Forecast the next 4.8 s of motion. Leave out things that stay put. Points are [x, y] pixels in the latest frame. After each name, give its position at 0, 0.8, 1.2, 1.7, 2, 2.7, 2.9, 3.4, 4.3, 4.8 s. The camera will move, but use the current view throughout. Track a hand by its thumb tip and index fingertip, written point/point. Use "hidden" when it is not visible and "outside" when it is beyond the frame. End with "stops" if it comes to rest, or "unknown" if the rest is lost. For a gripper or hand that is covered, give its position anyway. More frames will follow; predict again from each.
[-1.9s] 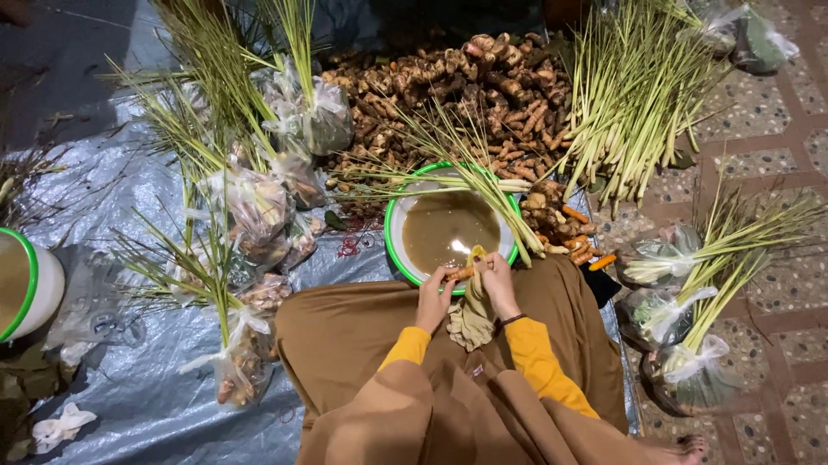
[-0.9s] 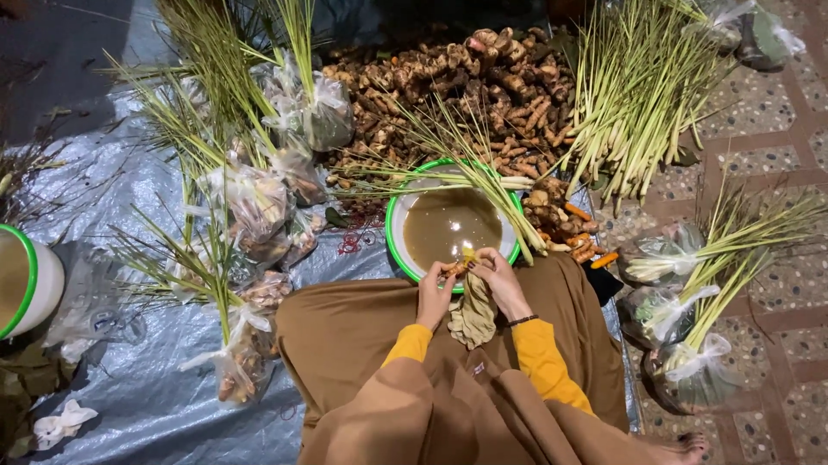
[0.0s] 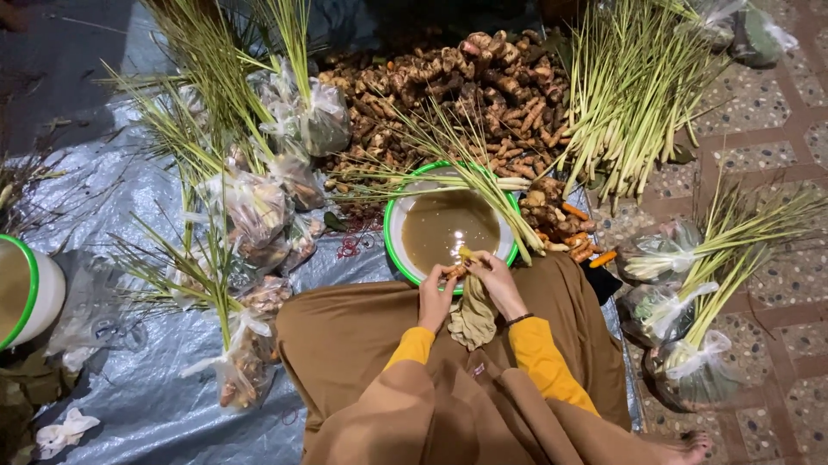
left hand: [456, 279]/[454, 271] [458, 276]/[460, 264] [447, 260]/[454, 262] [455, 263]/[459, 267] [452, 262]/[456, 265] [452, 270]/[460, 259] [460, 278]/[461, 258] [460, 271]/[465, 258] [460, 274]/[459, 259] [466, 274]/[466, 259]
right hand: [464, 265]/[467, 255] [466, 270]/[467, 262] [457, 268]/[464, 241] [464, 263]/[461, 263] [475, 258]/[470, 256] [458, 265]/[456, 246] [461, 264]/[460, 247] [469, 255]/[464, 249] [461, 270]/[457, 249] [471, 248]/[463, 248]

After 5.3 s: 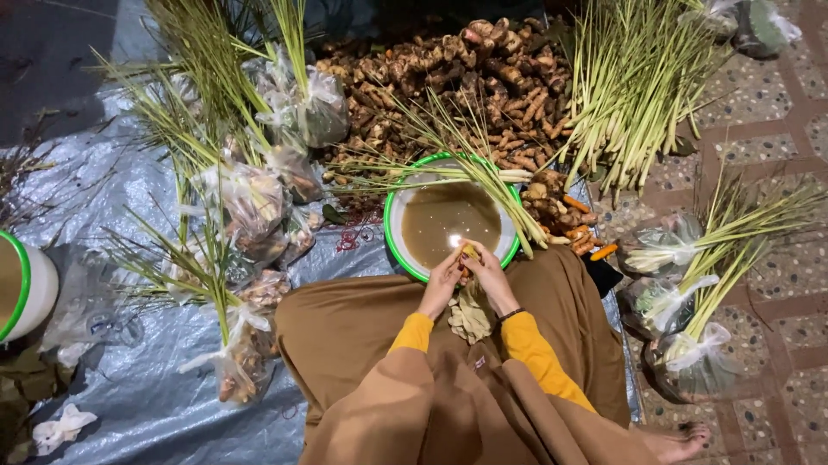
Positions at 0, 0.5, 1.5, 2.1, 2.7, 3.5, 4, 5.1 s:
right hand: [464, 258]/[464, 238] [458, 262]/[460, 236] [466, 248]/[461, 246] [461, 248]/[457, 248] [469, 246]/[463, 250] [476, 237]/[467, 247] [469, 253]/[474, 241] [465, 245]/[456, 240]

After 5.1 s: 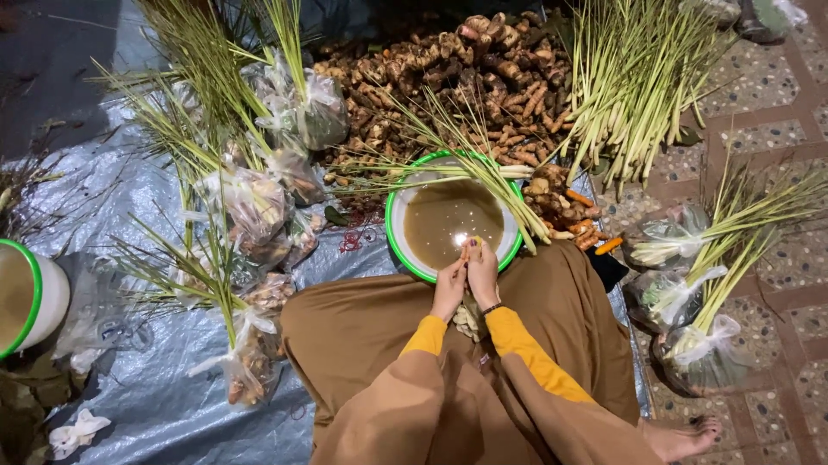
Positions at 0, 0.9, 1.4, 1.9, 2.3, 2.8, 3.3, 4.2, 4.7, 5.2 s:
left hand: [464, 265]/[469, 258] [460, 257]/[468, 267] [466, 270]/[472, 258] [462, 262]/[469, 275] [450, 257]/[456, 268] [461, 261]/[470, 272] [454, 259]/[466, 269] [458, 263]/[467, 263] [459, 255]/[466, 256] [459, 254]/[452, 238]
right hand: [470, 245]/[461, 240] [464, 248]/[457, 239] [472, 239]/[465, 257] [467, 243]/[460, 247] [462, 251]/[458, 239] [472, 239]/[465, 247] [461, 250]/[463, 243] [465, 245]/[469, 253] [481, 243]/[473, 245] [470, 251]/[464, 244]

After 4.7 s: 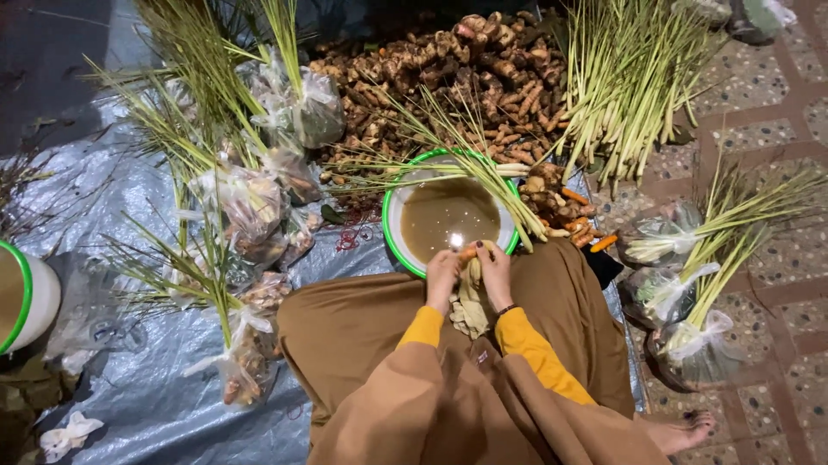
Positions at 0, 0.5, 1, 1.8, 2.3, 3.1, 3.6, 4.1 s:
left hand: [456, 255]/[463, 256] [457, 253]/[449, 238] [458, 262]/[458, 242] [466, 269]/[461, 246] stops
right hand: [478, 243]/[470, 245] [467, 250]/[461, 244] [469, 254]/[465, 230] [466, 254]/[470, 244] [467, 245]/[462, 244] [470, 243]/[466, 246] [464, 252]/[463, 242] [471, 241]/[471, 242]

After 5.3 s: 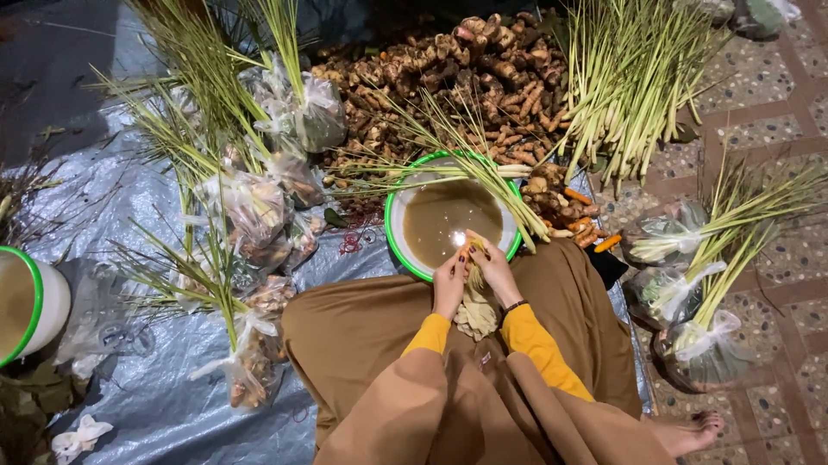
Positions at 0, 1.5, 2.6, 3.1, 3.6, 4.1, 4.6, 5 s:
right hand: [470, 254]/[466, 232] [463, 248]/[458, 239] [461, 252]/[457, 230] [471, 238]/[458, 234] [469, 244]/[468, 239] [461, 251]/[457, 242] [481, 238]/[473, 237] [479, 238]/[469, 227]

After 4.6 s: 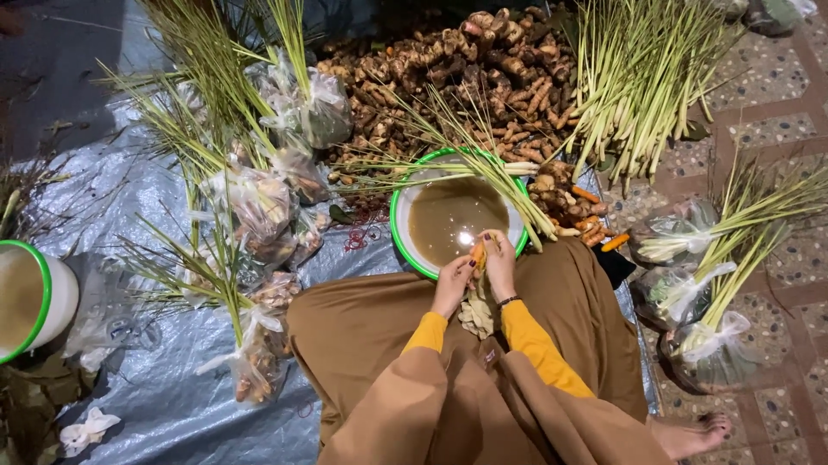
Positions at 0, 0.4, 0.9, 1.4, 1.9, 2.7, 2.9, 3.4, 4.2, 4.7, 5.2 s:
left hand: [472, 261]/[476, 255] [462, 259]/[459, 246] [469, 264]/[466, 253] [473, 266]/[472, 255] [470, 265]/[467, 251] [470, 263]/[464, 256] stops
right hand: [485, 236]/[477, 235] [484, 236]/[474, 225] [472, 252]/[470, 243] [482, 242]/[481, 238] [489, 241]/[482, 229] [487, 246]/[489, 244] stops

